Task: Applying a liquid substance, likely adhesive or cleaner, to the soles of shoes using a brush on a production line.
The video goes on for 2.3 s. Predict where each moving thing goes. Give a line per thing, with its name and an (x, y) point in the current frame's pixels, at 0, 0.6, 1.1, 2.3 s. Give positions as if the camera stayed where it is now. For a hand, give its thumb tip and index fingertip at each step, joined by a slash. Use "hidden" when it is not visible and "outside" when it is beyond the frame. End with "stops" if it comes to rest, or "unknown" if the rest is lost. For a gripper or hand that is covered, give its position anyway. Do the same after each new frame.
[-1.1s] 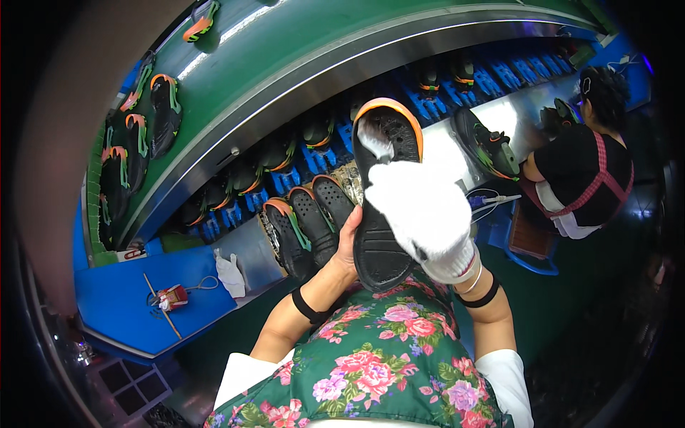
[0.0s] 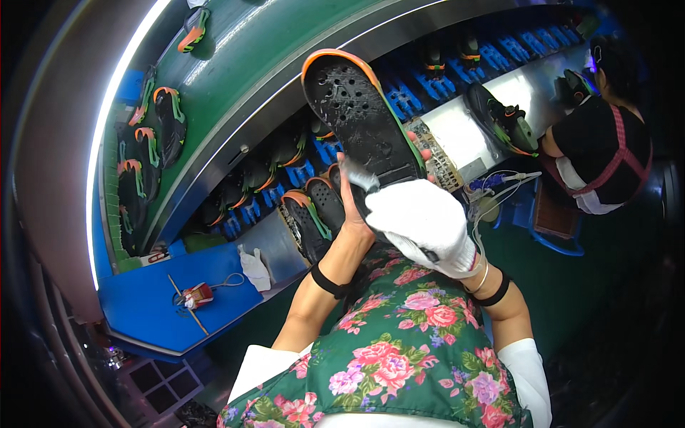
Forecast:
black clog shoe with orange and green trim: (364, 128) (349, 125) (354, 130) (400, 149)
glue brush with tube: (374, 189) (384, 201) (381, 219) (366, 232)
left hand: (331, 150)/(399, 127) (329, 137)/(384, 112) (315, 140)/(385, 116) (336, 154)/(375, 152)
right hand: (389, 224)/(379, 214) (399, 233)/(387, 229) (402, 239)/(394, 231) (386, 261)/(376, 257)

